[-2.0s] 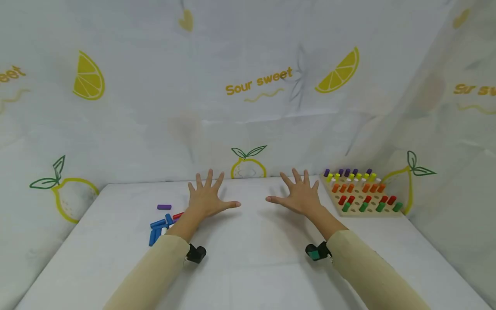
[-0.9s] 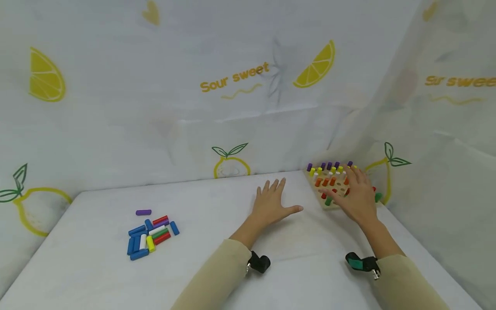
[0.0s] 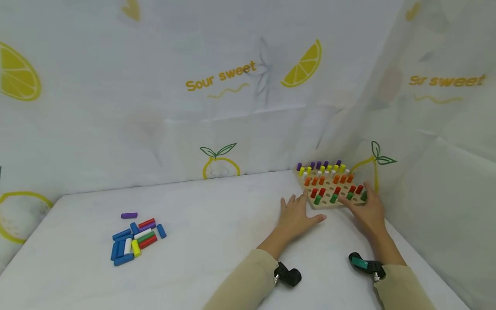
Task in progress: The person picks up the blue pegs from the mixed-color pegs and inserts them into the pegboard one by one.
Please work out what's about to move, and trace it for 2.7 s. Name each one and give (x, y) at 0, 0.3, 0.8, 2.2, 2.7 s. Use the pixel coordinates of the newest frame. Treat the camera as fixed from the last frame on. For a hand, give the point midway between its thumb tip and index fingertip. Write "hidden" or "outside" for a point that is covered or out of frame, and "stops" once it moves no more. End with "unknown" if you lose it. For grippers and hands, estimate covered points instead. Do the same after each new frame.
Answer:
wooden pegboard with colored pegs: (332, 188) (330, 188) (326, 189) (305, 195) (285, 197)
left hand: (323, 203) (321, 202) (314, 199) (289, 206) (269, 208)
right hand: (361, 191) (359, 193) (357, 200) (337, 208) (315, 207)

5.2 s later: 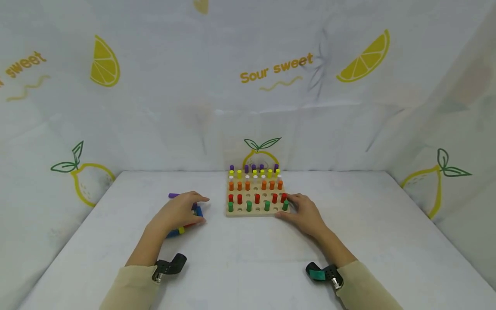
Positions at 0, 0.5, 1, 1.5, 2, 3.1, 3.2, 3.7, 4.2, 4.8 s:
blue peg: (199, 211) (201, 209) (206, 205) (208, 205) (210, 204) (226, 185) (225, 185) (229, 187) (231, 190) (230, 191)
left hand: (212, 211) (214, 213) (218, 209) (218, 207) (219, 206) (234, 182) (232, 183) (237, 186) (237, 190) (237, 191)

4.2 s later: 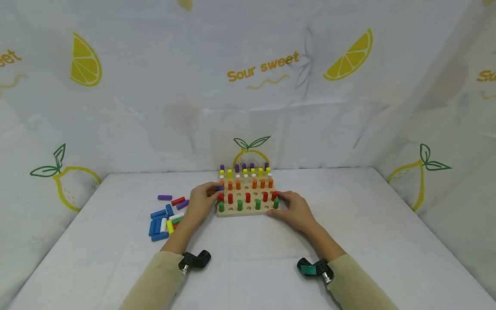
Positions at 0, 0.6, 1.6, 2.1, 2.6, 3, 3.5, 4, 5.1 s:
blue peg: (170, 210) (170, 210) (170, 210) (170, 210) (170, 210) (170, 210) (171, 205) (172, 204) (172, 193)
left hand: (227, 189) (228, 190) (213, 191) (178, 185) (173, 199) (174, 207) (178, 208) (179, 206) (180, 194)

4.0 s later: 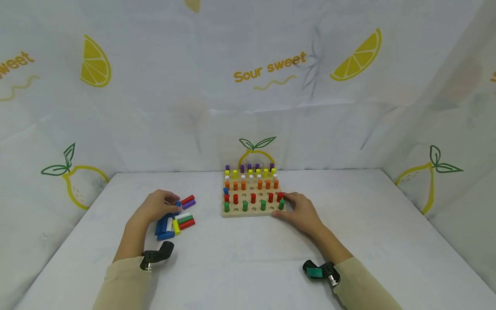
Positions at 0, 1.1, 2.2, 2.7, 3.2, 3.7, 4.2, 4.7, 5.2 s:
blue peg: (177, 204) (178, 193) (206, 177) (227, 168) (226, 177) (233, 183) (235, 187) stops
left hand: (184, 206) (185, 193) (213, 178) (235, 169) (233, 174) (241, 182) (244, 185) (244, 190) (242, 191)

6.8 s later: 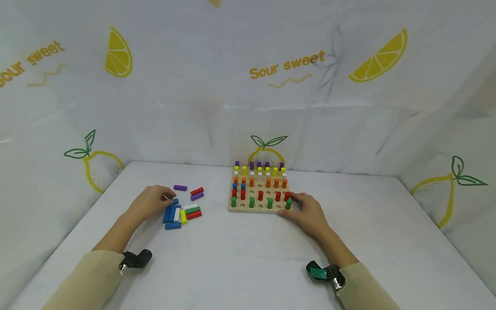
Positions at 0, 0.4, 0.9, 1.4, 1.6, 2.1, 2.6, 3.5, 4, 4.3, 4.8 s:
blue peg: (172, 201) (174, 199) (177, 186) (203, 174) (219, 170) (244, 163) (252, 171) (251, 181) (251, 185) (251, 187) (252, 189)
left hand: (179, 201) (182, 200) (187, 188) (212, 176) (228, 172) (253, 165) (260, 171) (259, 181) (260, 185) stops

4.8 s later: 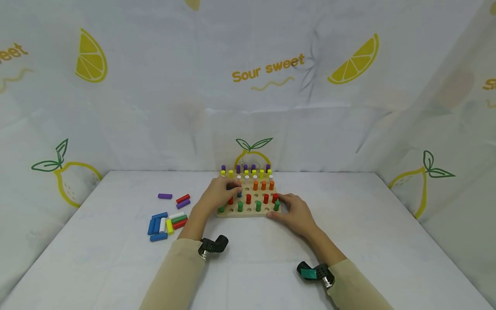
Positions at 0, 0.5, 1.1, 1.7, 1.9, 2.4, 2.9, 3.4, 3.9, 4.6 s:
left hand: (248, 190) (239, 177) (213, 175) (163, 195) (156, 195) (166, 204) (169, 213) (170, 213) (171, 212) (173, 208)

